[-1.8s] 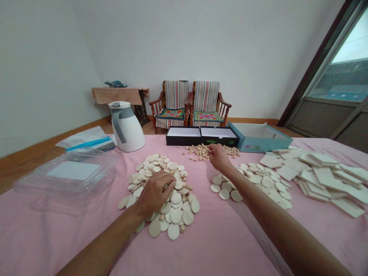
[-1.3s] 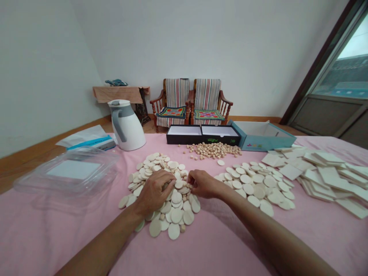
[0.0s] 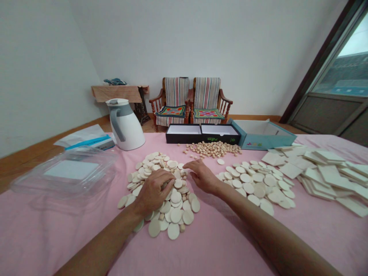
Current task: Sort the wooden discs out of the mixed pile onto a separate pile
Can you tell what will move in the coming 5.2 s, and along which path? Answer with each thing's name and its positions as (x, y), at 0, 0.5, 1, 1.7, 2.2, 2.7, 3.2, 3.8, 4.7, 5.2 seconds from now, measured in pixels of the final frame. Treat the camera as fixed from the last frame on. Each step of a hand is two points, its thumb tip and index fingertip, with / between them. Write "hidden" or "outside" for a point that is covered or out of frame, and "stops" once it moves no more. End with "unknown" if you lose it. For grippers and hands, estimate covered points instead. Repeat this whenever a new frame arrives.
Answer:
large wooden disc: (195, 205) (195, 205) (195, 205) (195, 205) (195, 205) (195, 205) (203, 219) (200, 224) stops
round wooden disc: hidden hidden hidden hidden hidden (178, 183) (180, 177) (201, 183) hidden hidden
right hand: (193, 174)/(183, 171) (201, 170)/(194, 174) (196, 174)/(192, 174) (210, 158)/(206, 155) (208, 193)/(203, 192) (195, 182)/(191, 181) (190, 188)/(184, 188) (205, 188)/(200, 188) (232, 167)/(226, 161) (230, 161)/(229, 158)

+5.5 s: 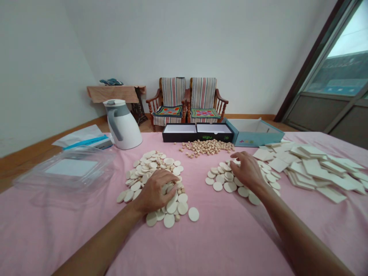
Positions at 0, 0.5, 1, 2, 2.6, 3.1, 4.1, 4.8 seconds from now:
large wooden disc: (194, 214) (194, 214) (194, 214) (214, 187) (218, 187) (218, 187) hidden hidden
left hand: (177, 187)/(181, 182) (179, 186)/(179, 188) (192, 173)/(194, 175) (211, 190)/(217, 184) (183, 201)/(190, 204) (183, 202)/(186, 204) (186, 218)/(194, 214) (193, 174)/(199, 168)
right hand: (233, 161)/(232, 156) (250, 158)/(247, 157) (248, 157)/(245, 157) (247, 157)/(244, 157) (243, 160)/(240, 160) stops

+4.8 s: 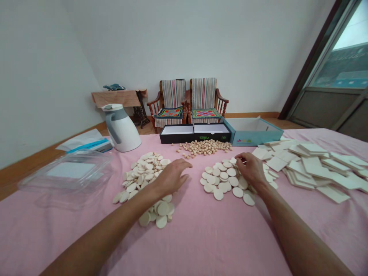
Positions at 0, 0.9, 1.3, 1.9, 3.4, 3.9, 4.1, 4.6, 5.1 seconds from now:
round wooden disc: (185, 172) (189, 169) (198, 175) stops
small wooden disc: hidden hidden hidden hidden hidden hidden (181, 169) (202, 165) (205, 166)
left hand: (186, 175)/(193, 169) (187, 170)/(192, 162) (175, 174)/(174, 173) (189, 174)/(190, 170) (172, 168)/(177, 166) (191, 161)/(195, 158) (180, 173)/(183, 170) (192, 160)/(194, 156) (170, 241)/(184, 209)

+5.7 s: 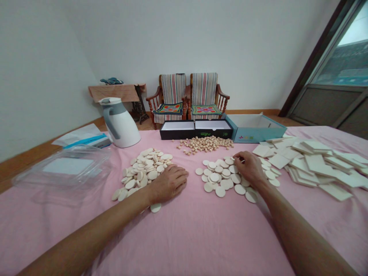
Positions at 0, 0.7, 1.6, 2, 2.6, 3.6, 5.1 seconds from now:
left hand: (185, 183)/(189, 182) (159, 220)/(172, 194) (177, 183)/(180, 172) stops
right hand: (237, 159)/(234, 159) (236, 159)/(233, 159) (191, 166)/(184, 166) (198, 149)/(194, 148) (192, 155)/(189, 156) (190, 169)/(190, 169) (189, 158)/(184, 159)

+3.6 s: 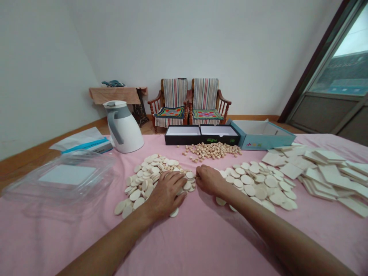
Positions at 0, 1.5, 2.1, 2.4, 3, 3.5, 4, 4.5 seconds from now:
right hand: (199, 178)/(198, 177) (197, 166)/(192, 166) (200, 154)/(197, 153) (188, 171)/(184, 172) (190, 168)/(186, 168) (186, 174)/(183, 172) (195, 163)/(192, 163) (197, 169)/(193, 171)

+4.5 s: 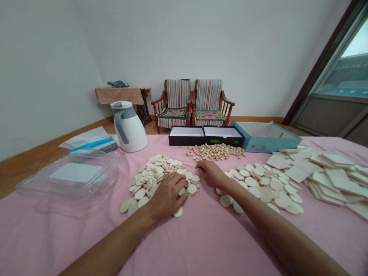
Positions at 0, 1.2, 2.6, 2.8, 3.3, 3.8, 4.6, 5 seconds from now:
right hand: (201, 170)/(197, 171) (195, 187)/(190, 184) (221, 173)/(214, 171) (240, 163)/(236, 163) (193, 195)/(189, 187) (244, 161)/(246, 157) (243, 151)/(240, 152) (260, 156)/(255, 156)

